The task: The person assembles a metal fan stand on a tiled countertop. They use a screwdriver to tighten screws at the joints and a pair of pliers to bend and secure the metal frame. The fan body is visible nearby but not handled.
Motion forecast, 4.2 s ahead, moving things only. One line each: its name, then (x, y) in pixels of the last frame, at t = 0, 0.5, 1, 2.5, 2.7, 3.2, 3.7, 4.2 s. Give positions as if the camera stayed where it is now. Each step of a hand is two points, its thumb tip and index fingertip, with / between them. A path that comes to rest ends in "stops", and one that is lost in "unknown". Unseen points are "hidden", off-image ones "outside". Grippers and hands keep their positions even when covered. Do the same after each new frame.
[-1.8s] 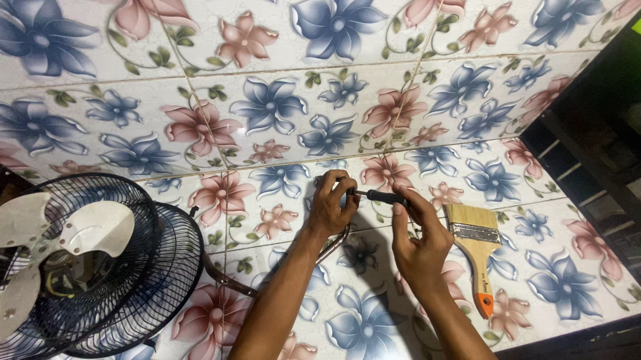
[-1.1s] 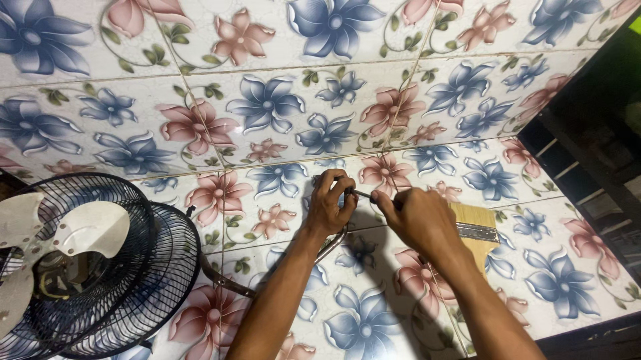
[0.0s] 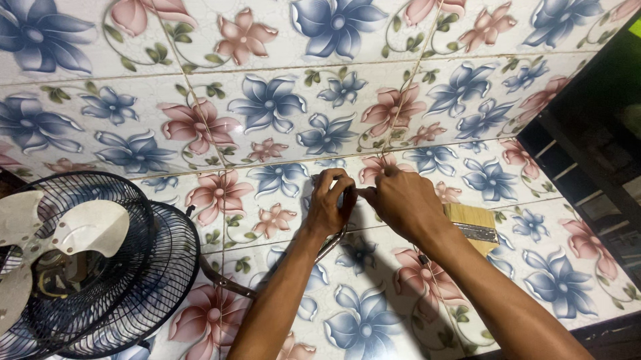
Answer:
black-handled screwdriver: hidden (367, 190) (376, 185) (371, 185) (372, 183) (378, 192) (377, 191) (381, 197)
right hand: (362, 196)/(387, 204) (361, 196)/(373, 177) (385, 175)/(405, 200) (370, 184)/(379, 169) (362, 186)/(374, 153) (387, 185)/(395, 176) (392, 187)/(394, 185) (387, 204)/(390, 201)

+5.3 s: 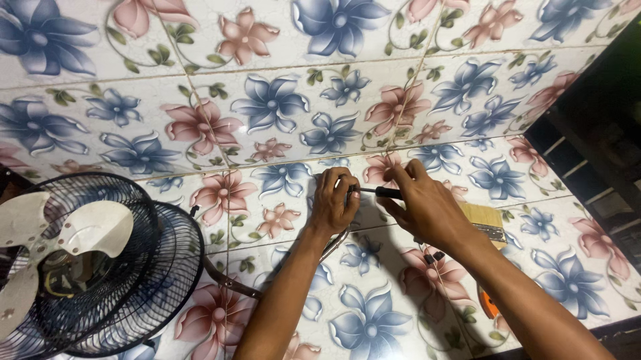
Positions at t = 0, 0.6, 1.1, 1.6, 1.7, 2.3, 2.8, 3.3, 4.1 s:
black-handled screwdriver: (385, 192) (380, 191) (382, 196) (373, 189) (368, 188) (380, 189) (378, 200) (388, 198) (384, 190)
right hand: (381, 198)/(389, 176) (377, 195)/(394, 188) (376, 199)/(388, 188) (377, 187)/(400, 203) (377, 189)/(398, 202) (370, 199)/(387, 181) (378, 198)/(388, 190) (395, 207)/(394, 197) (390, 192)/(389, 191)

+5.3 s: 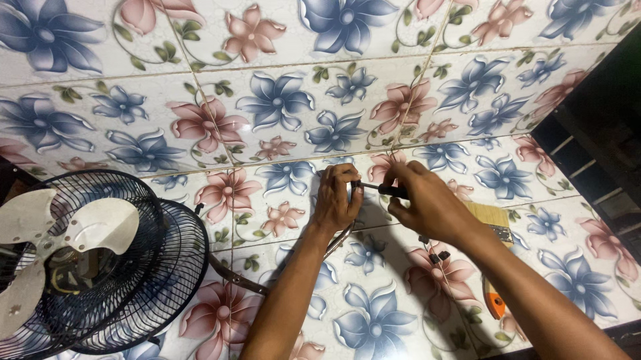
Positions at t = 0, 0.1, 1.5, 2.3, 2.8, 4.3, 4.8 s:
black-handled screwdriver: (389, 190) (390, 189) (402, 196) (390, 191) (391, 191) (388, 187) (387, 186)
right hand: (390, 204)/(388, 183) (393, 202)/(389, 184) (402, 205)/(407, 192) (391, 194)/(393, 186) (390, 191)/(398, 192) (396, 179)/(397, 200) (389, 192)/(386, 181)

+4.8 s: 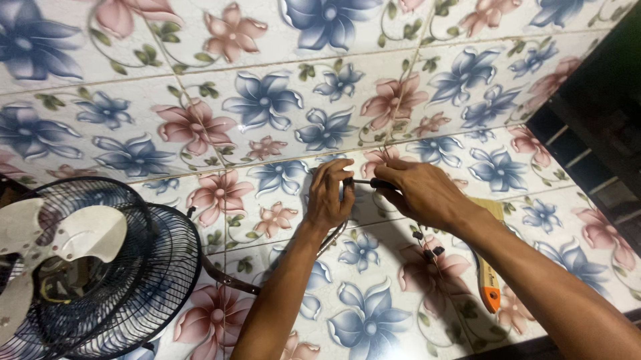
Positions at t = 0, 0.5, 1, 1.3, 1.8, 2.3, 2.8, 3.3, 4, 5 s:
black-handled screwdriver: (379, 183) (363, 181) (370, 189) (374, 193) (380, 200) (401, 267) (418, 296) (426, 293) (398, 281) (363, 262)
U-shaped metal fan stand: (322, 250) (319, 250) (320, 252) (320, 253) (320, 251) (315, 257) (314, 261) (314, 261) (328, 255) (319, 249)
small black plastic foot: (349, 181) (347, 182) (348, 179) (348, 183) (348, 182) (350, 180) (426, 235) (428, 255) stops
left hand: (350, 182)/(348, 173) (349, 183)/(348, 174) (352, 180)/(348, 174) (352, 181)/(348, 173) (351, 181)/(347, 172) (355, 181)/(352, 172) (420, 244)/(421, 230) (407, 245)/(410, 223) (333, 263)/(344, 250) outside
right hand: (380, 190)/(377, 178) (367, 174)/(393, 190) (381, 188)/(364, 177) (359, 181)/(387, 189) (380, 202)/(388, 177) (392, 275)/(402, 275) (404, 293)/(409, 297) (410, 287)/(415, 288) (398, 287)/(397, 267) (351, 256)/(364, 244)

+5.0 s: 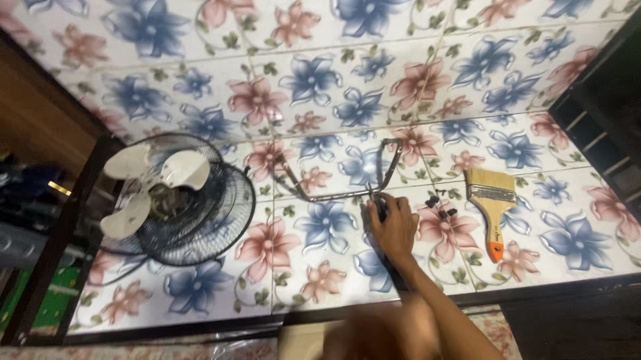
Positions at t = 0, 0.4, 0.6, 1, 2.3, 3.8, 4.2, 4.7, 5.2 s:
black-handled screwdriver: (379, 206) (376, 205) (378, 206) (380, 216) (380, 216) (380, 216) (373, 206) (383, 194) (383, 201)
left hand: (384, 283)/(393, 270) outside/(367, 326) outside/(357, 337) (248, 219)/(288, 189) (234, 222)/(274, 190) (236, 222)/(278, 191) (259, 215)/(294, 206) (435, 213)/(441, 204) (437, 212)/(444, 195)
right hand: (369, 204)/(381, 196) (378, 207)/(388, 199) (388, 204)/(394, 196) (438, 196)/(405, 184) (467, 194)/(415, 178) (451, 196)/(410, 185) (366, 218)/(368, 206) (369, 216)/(375, 203) (375, 207)/(378, 201)

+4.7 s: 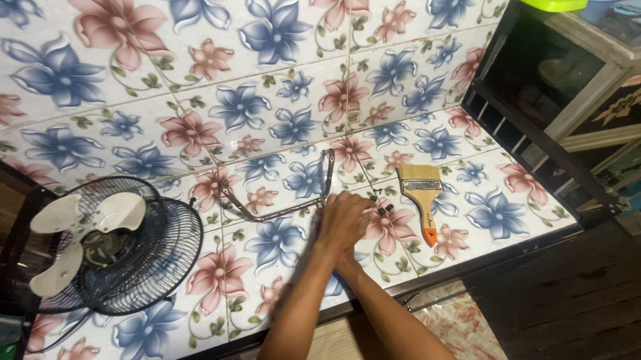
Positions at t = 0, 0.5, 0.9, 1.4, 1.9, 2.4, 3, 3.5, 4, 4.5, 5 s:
black-handled screwdriver: (322, 205) (322, 211) (322, 216) (325, 203) (327, 192) (287, 190) (230, 187) (243, 187) (321, 222) (316, 225) (314, 226)
U-shaped metal fan stand: (290, 209) (290, 209) (290, 209) (290, 209) (301, 206) (252, 163) (290, 178) (296, 166) (283, 169) (289, 169) (290, 169)
small black plastic foot: hidden hidden hidden hidden (281, 215) hidden hidden hidden (239, 188) (245, 190) (247, 187)
left hand: (369, 215)/(372, 206) (374, 214)/(378, 197) (381, 213)/(379, 206) (347, 192)/(339, 186) (292, 218)/(290, 211) (315, 199)/(311, 189) (291, 187)/(294, 178) (304, 210)/(302, 203) (252, 183)/(245, 174) (261, 184)/(251, 179) (262, 182)/(252, 177)
right hand: (314, 229)/(318, 215) (317, 219)/(319, 213) (317, 214)/(316, 212) (324, 211)/(328, 202) (321, 186)/(327, 185) (253, 165)/(255, 153) (246, 203)/(248, 200) (263, 207)/(243, 195) (318, 226)/(314, 215) (315, 228)/(310, 219) (312, 228)/(308, 221)

